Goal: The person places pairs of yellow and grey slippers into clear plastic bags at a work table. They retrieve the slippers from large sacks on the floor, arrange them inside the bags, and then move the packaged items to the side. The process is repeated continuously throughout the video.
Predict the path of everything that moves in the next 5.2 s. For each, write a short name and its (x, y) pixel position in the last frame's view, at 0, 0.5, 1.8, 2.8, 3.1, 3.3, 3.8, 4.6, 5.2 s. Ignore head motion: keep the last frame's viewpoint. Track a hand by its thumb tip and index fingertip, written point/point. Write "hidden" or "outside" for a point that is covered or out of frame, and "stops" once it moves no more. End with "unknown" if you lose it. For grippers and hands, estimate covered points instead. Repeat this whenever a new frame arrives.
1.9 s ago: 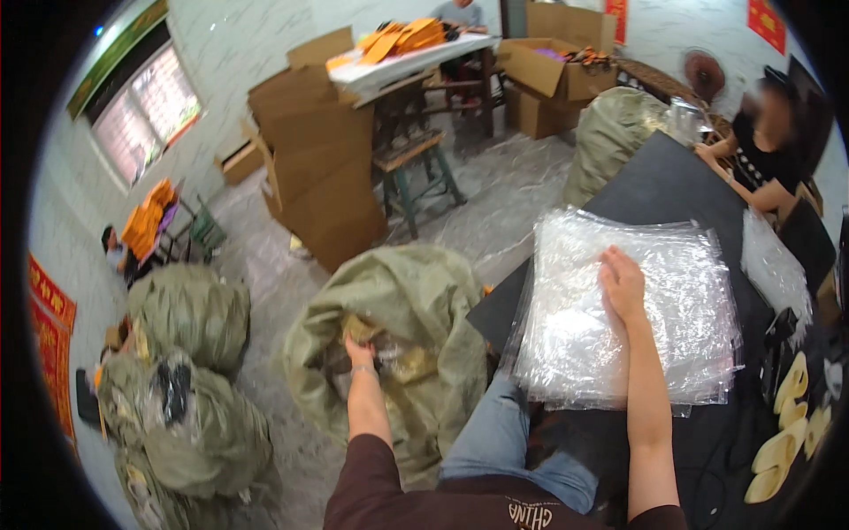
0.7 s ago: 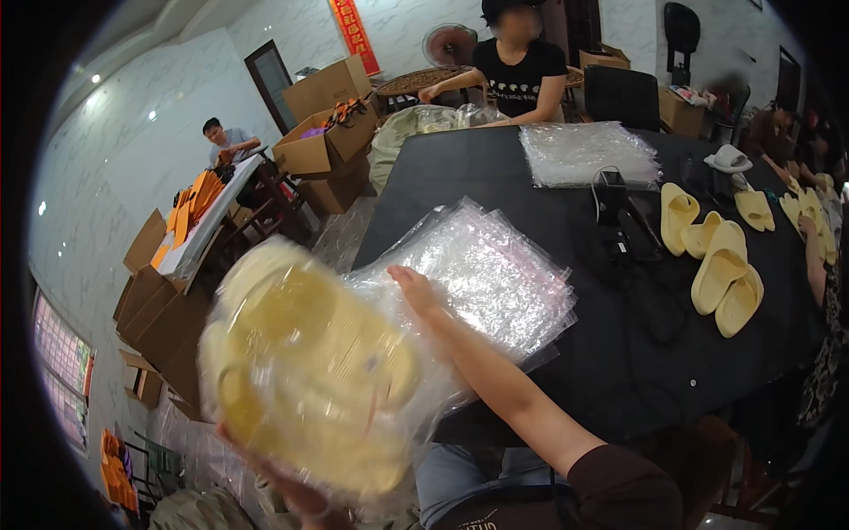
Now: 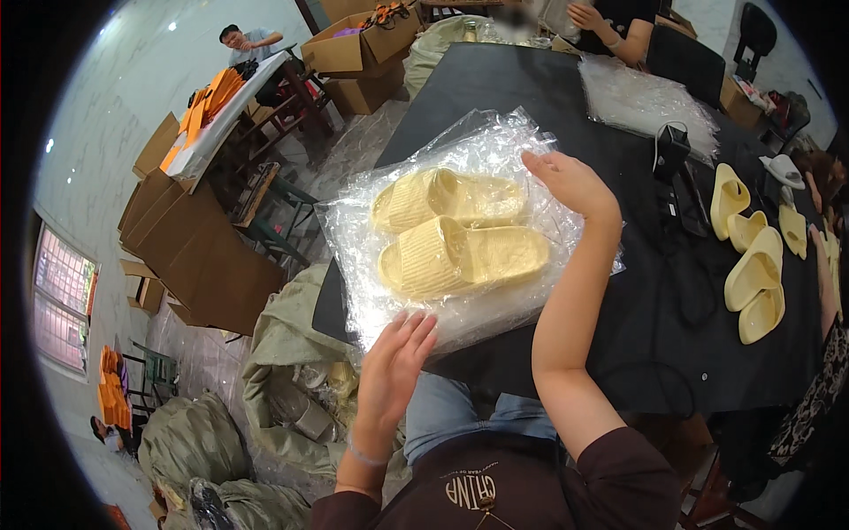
pair of yellow slippers: (454, 233) (454, 233) (454, 233) (454, 215) (553, 177) (624, 112) (383, 262) (564, 191) (488, 184)
clear plastic bag: (451, 238) (455, 235) (464, 220) (447, 223) (453, 241) (476, 235) stops
left hand: (399, 326)/(405, 309) (379, 235)/(365, 217) (383, 245)/(370, 217) (399, 246)/(382, 221) (408, 247)/(383, 224) (423, 248)/(386, 222) (401, 260)/(383, 236) (380, 239)/(357, 227) (356, 243)/(351, 252)
right hand: (524, 159)/(543, 164) (538, 166)/(532, 178) (502, 153)/(522, 117) (480, 219)/(460, 204) (572, 176)/(562, 161) (639, 101)/(632, 94) (391, 241)/(388, 233) (559, 165)/(561, 168) (464, 170)/(465, 170)

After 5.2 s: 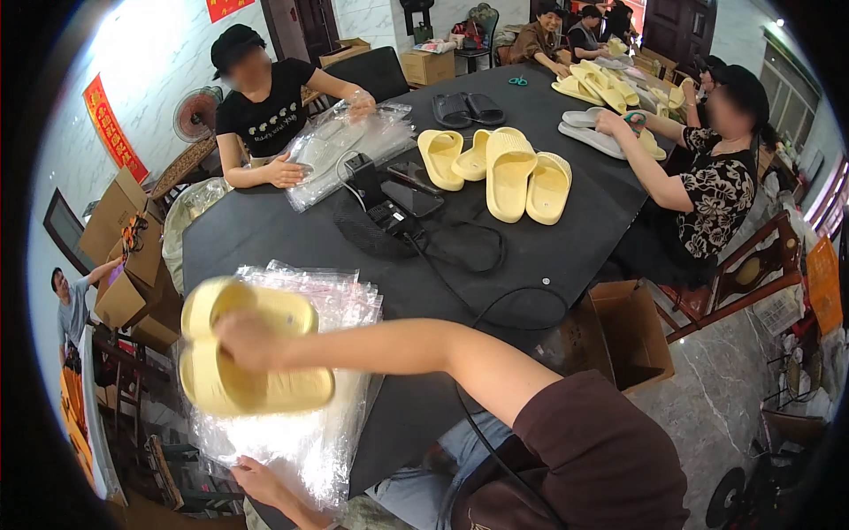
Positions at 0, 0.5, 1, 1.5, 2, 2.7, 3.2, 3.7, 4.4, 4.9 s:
pair of yellow slippers: (252, 347) (309, 333) (318, 319) (325, 304) (433, 154) (524, 171) (531, 130) (531, 141) stops
left hand: (238, 457)/(243, 466) (252, 462)/(245, 467) (229, 392)/(207, 382) (243, 378)/(219, 379) (247, 376)/(221, 377) unknown
right hand: (238, 348)/(239, 347) (285, 338)/(288, 330) (292, 314)/(296, 305) (300, 292)/(303, 284) (441, 146)/(441, 136) (511, 221)/(491, 188) (527, 166)/(513, 142) (480, 175)/(465, 168) (240, 337)/(229, 336) (249, 368)/(243, 364)

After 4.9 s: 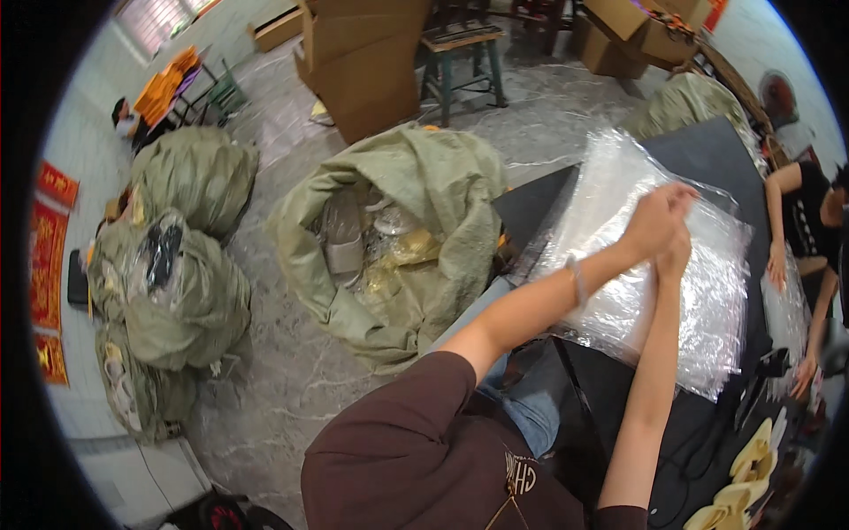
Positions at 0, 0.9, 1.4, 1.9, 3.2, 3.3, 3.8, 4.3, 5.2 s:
pair of grey slippers: (385, 216) (394, 212) (372, 249) (308, 208) (652, 272) (649, 273) (649, 259) (649, 262) (639, 260)
clear plastic bag: (387, 221) (398, 218) (367, 251) (300, 202) (671, 281) (675, 288) (664, 275) (676, 273) (652, 263)
left hand: (677, 201)/(683, 193) (396, 223)/(393, 227) (333, 277)/(333, 272) (206, 298)/(211, 272) (557, 227)/(555, 188) (578, 194)/(583, 161) (581, 196)/(582, 167) (667, 256)/(693, 206) (685, 474)/(717, 477)
right hand: (667, 218)/(666, 208) (675, 220)/(673, 210) (668, 215)/(666, 203) (665, 215)/(665, 205) (689, 335)/(695, 327) (692, 318)/(693, 295) (648, 266)/(683, 219) (650, 279)/(681, 241) (651, 275)/(665, 249)

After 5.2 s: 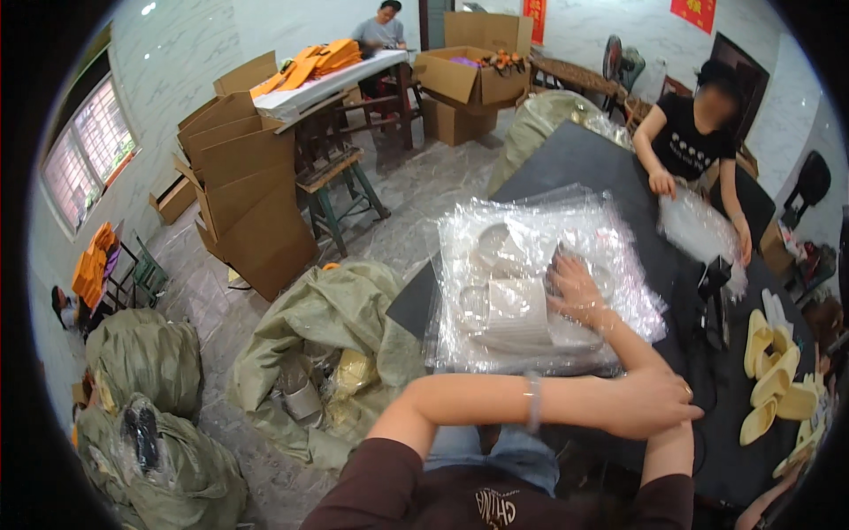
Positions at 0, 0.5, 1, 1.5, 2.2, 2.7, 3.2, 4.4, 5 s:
pair of grey slippers: (524, 294) (531, 297) (560, 288) (682, 206) (510, 282) (712, 227) (825, 353) (792, 397) (792, 397)
left hand: (661, 420)/(697, 401) (485, 274)/(479, 249) (472, 279)/(458, 259) (484, 285)/(469, 259) (478, 297)/(466, 272) (473, 287)/(444, 259) (481, 288)/(452, 261) (486, 288)/(457, 259) (493, 403)/(501, 391)
right hand: (543, 299)/(545, 272) (548, 295)/(535, 277) (574, 292)/(565, 279) (707, 216)/(706, 199) (515, 284)/(518, 280) (705, 225)/(701, 238) (806, 350)/(805, 357) (486, 263)/(486, 254) (498, 255)/(492, 250)

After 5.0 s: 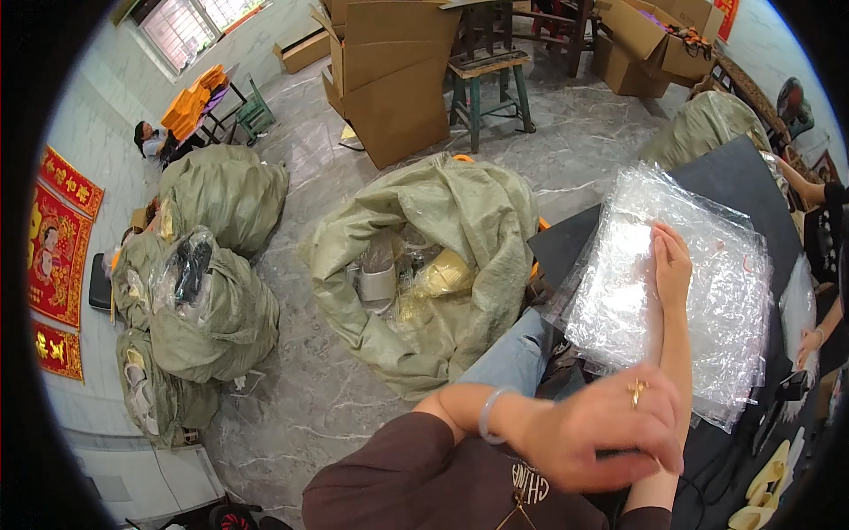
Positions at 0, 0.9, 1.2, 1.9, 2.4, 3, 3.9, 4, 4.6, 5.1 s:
pair of yellow slippers: (444, 273) (444, 273) (444, 273) (443, 271) (413, 290) (680, 167) (720, 275) (723, 275) (735, 274) (705, 269)
clear plastic bag: (442, 274) (442, 274) (442, 274) (442, 271) (410, 293) (667, 166) (719, 272) (720, 271) (727, 270) (705, 270)
left hand: (650, 442)/(666, 435) (524, 316)/(500, 305) (438, 288)/(419, 296) (431, 261)/(430, 270) (376, 297)/(374, 294) (488, 211)/(526, 194) (621, 233)/(630, 238) (620, 234)/(630, 238) (604, 230)/(623, 233) (616, 235)/(633, 240)
right hand: (661, 240)/(657, 230) (657, 238)/(653, 230) (654, 238)/(650, 231) (653, 239)/(652, 232) (654, 239)/(653, 232) (684, 225)/(684, 215) (750, 302)/(746, 291) (747, 302)/(745, 289) (745, 312)/(762, 267) (695, 308)/(710, 250)

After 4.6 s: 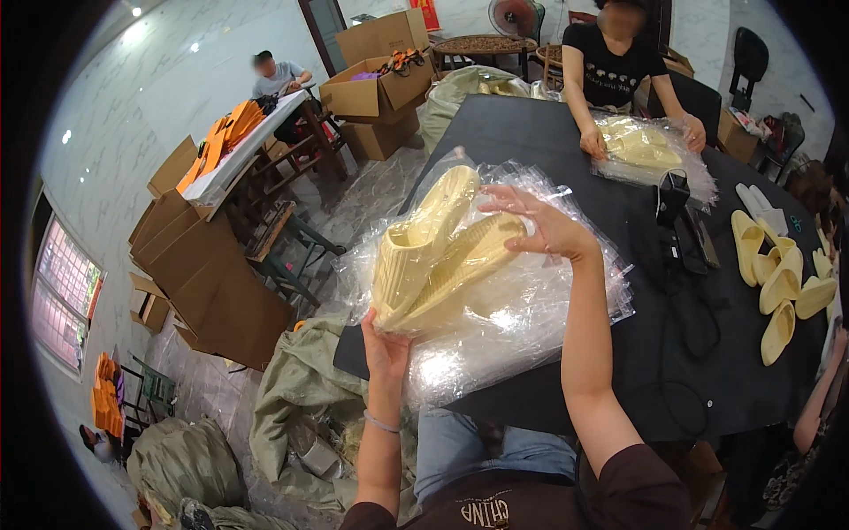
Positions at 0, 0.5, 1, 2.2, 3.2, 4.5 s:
pair of yellow slippers: (438, 252) (413, 276) (418, 276) (468, 305) (419, 316) (553, 248)
clear plastic bag: (442, 252) (443, 263) (456, 271) (478, 288) (466, 284) (466, 284)
left hand: (368, 310)/(391, 294) (373, 308)/(397, 293) (388, 309)/(393, 305) (424, 311)/(393, 279) (417, 330)/(408, 307) (423, 302)/(382, 282)
right hand: (505, 249)/(485, 203) (487, 283)/(447, 240) (464, 263)/(452, 227) (486, 291)/(470, 271) (410, 289)/(424, 286) (553, 226)/(557, 228)

